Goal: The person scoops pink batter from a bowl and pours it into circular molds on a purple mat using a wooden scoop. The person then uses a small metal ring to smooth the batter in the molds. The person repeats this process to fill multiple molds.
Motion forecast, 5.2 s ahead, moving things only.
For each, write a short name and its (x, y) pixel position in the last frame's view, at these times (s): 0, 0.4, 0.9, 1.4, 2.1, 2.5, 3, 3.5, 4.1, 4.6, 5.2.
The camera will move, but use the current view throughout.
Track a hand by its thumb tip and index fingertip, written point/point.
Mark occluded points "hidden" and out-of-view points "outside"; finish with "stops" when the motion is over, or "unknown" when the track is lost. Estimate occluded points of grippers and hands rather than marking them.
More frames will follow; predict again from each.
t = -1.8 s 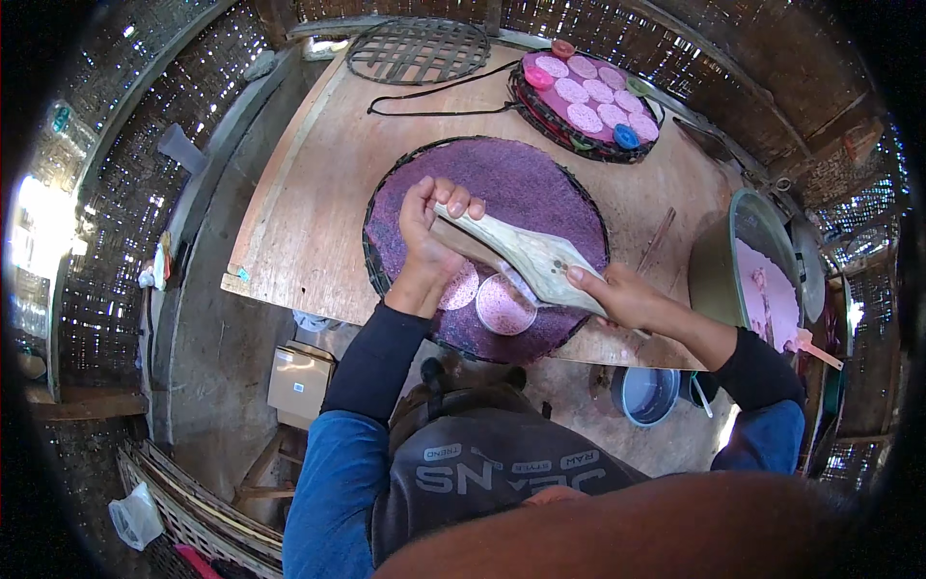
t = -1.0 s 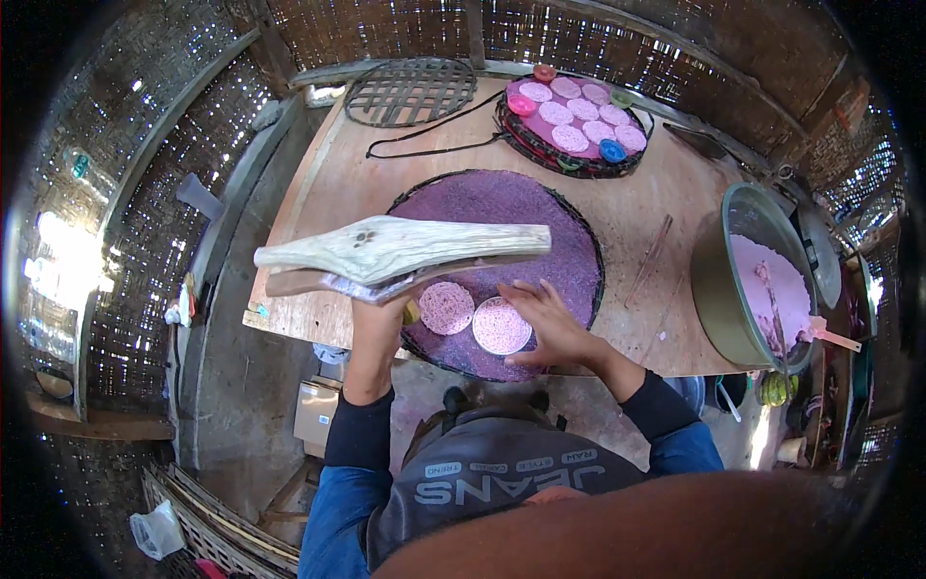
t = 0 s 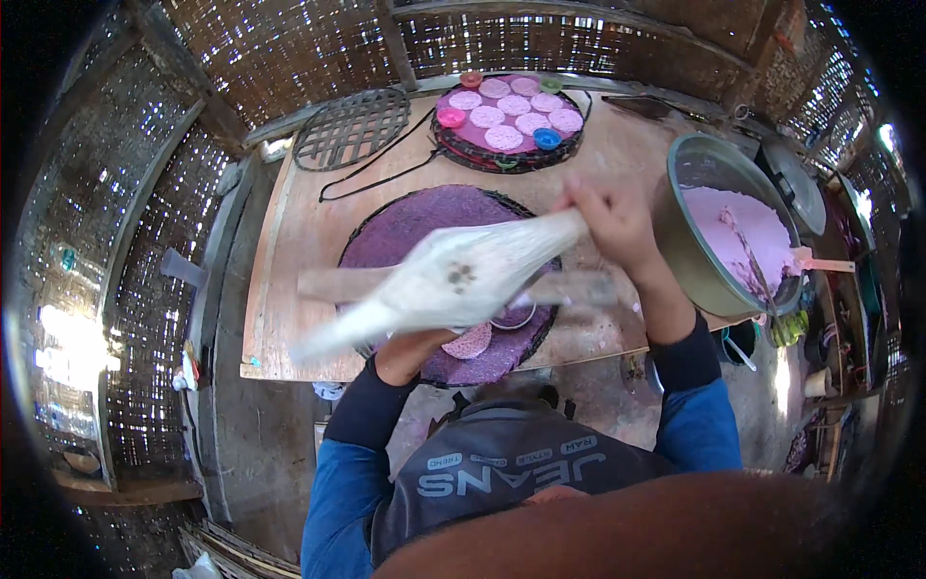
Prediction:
pale wooden press plunger: (456, 275) (620, 269) (745, 244) (651, 150) (643, 153) (647, 157) (625, 154) (639, 150) (591, 145) (618, 132) (605, 287)
wooden press base with brass cylinder: (398, 287) (535, 312) (617, 280) (605, 214) (618, 204) (623, 204) (601, 198) (639, 216) (573, 147) (571, 131) (513, 183)
long batter knife: (750, 261) (750, 261) (749, 259) (748, 258) (766, 258) (782, 232) (762, 265) (731, 271) (675, 235) (639, 246) (758, 270)
left hand: (504, 293)/(511, 257) (533, 297)/(543, 273) (638, 318)/(648, 287) (628, 161)/(611, 131) (635, 166)/(620, 144) (642, 169)/(625, 147) (636, 177)/(626, 161) (653, 201)/(646, 189) (603, 163)/(599, 143) (565, 129)/(559, 112) (540, 198)/(560, 165)
right hand: (563, 175)/(556, 200) (594, 236)/(617, 159) (817, 240)/(812, 248) (758, 296)/(764, 290) (787, 286)/(786, 279) (798, 255)/(798, 255) (777, 289)/(780, 285) (777, 309)/(775, 296) (721, 299)/(731, 275) (690, 299)/(692, 284) (655, 248)/(567, 258)

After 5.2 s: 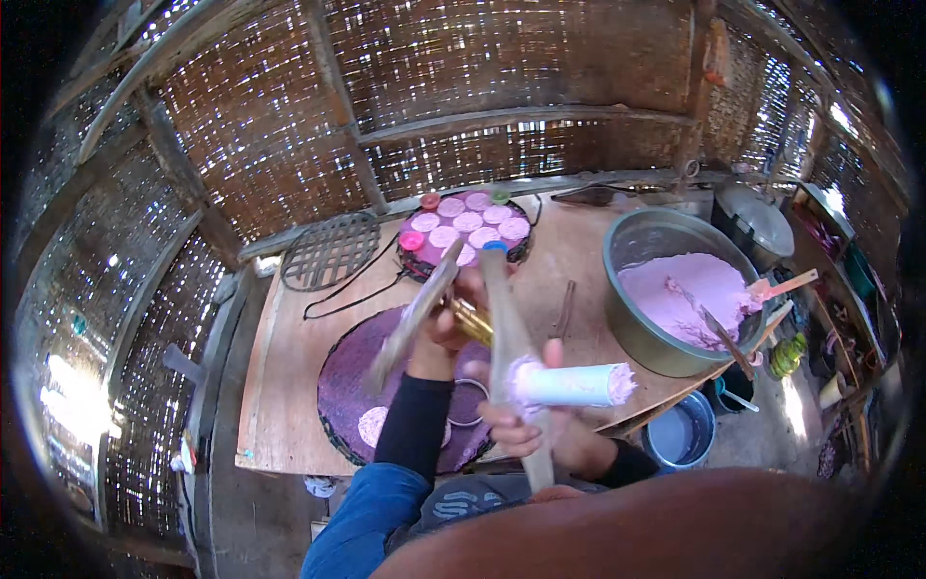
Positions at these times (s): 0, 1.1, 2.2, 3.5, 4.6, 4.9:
pale wooden press plunger: (521, 379) (483, 374) (518, 330) (417, 400) (407, 404) (423, 397)
wooden press base with brass cylinder: (431, 307) (444, 394) (488, 336) (404, 426) (393, 426) (412, 422)
left hand: (453, 316)/(470, 286) (453, 411)/(443, 390) (326, 370)/(313, 373) (308, 389)/(319, 384) (301, 391)/(313, 386) (320, 388)/(330, 385)
right hand: (569, 337)/(481, 361) (516, 428)/(475, 418) (522, 384)/(507, 374) (453, 385)/(468, 420) (431, 394)/(478, 418) (445, 388)/(492, 411)

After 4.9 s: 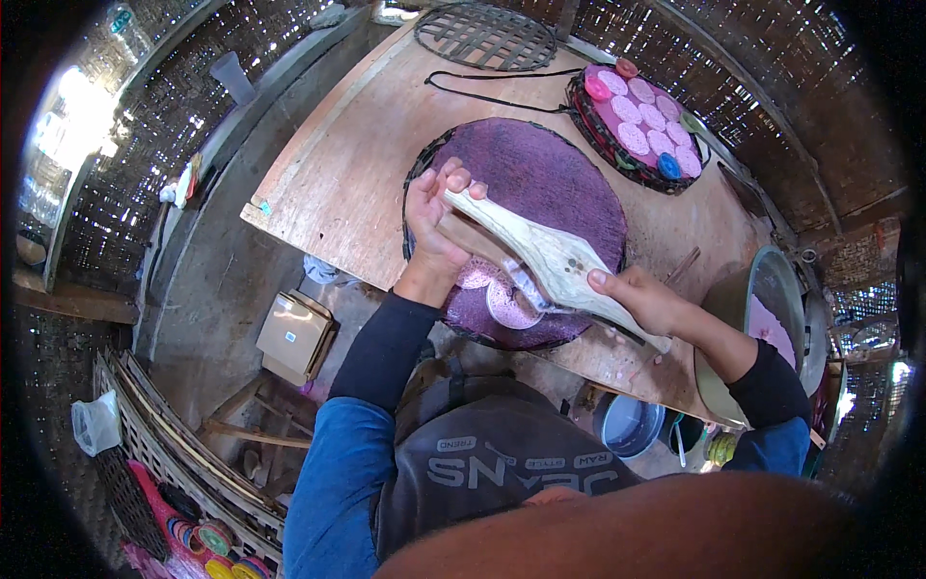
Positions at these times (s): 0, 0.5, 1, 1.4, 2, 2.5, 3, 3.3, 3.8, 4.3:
pale wooden press plunger: (557, 263) (559, 257) (542, 205) (429, 177) (471, 173) (659, 247) (606, 260) (609, 265) (626, 259) (590, 251)
wooden press base with brass cylinder: (524, 282) (525, 271) (491, 230) (409, 228) (448, 219) (617, 261) (578, 271) (581, 278) (599, 270) (566, 265)
small white ring mold: (515, 300) (515, 300) (515, 300) (513, 296) (568, 283) stops
left hand: (424, 170)/(442, 173) (424, 146)/(456, 145) (541, 264)/(539, 214) (456, 240)/(445, 202) (491, 243)/(485, 202) (600, 184)/(626, 173) (523, 140)/(522, 171) (521, 150)/(523, 178) (537, 150)/(536, 180) (497, 145)/(495, 173)
right hand: (591, 274)/(601, 324) (591, 272)/(599, 315) (593, 263)/(569, 267) (521, 333)/(530, 256) (571, 312)/(597, 242) (669, 307)/(638, 319) (625, 269)/(611, 314) (627, 273)/(619, 322) (645, 267)/(654, 318) (613, 261)/(634, 317)

